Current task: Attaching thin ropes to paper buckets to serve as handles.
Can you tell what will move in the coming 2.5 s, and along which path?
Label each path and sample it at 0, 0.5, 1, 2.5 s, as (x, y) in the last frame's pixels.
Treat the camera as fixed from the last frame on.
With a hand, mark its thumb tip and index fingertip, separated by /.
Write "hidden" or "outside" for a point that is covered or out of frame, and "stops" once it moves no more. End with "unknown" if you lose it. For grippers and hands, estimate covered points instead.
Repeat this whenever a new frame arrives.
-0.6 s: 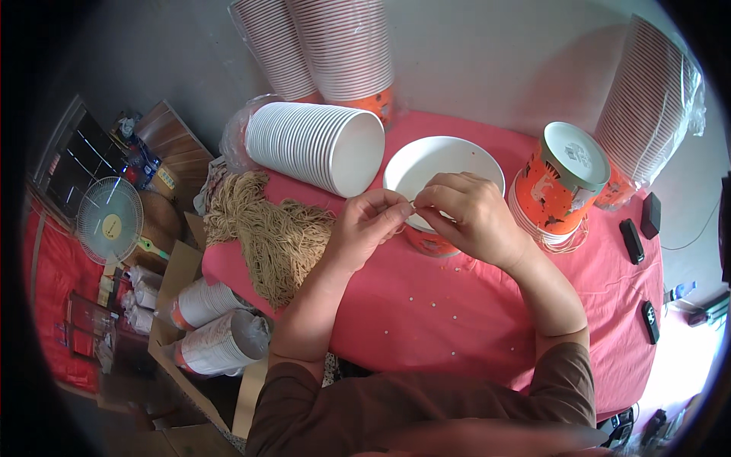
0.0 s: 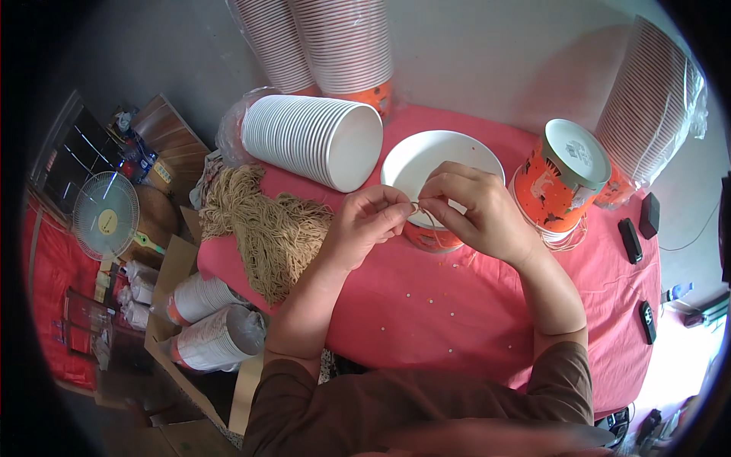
thin tan rope: (428, 215) (417, 217) (416, 223) (411, 217)
right hand: (429, 206)/(432, 199) (426, 209)/(428, 204) (423, 205)/(421, 207) (423, 215)/(418, 203)

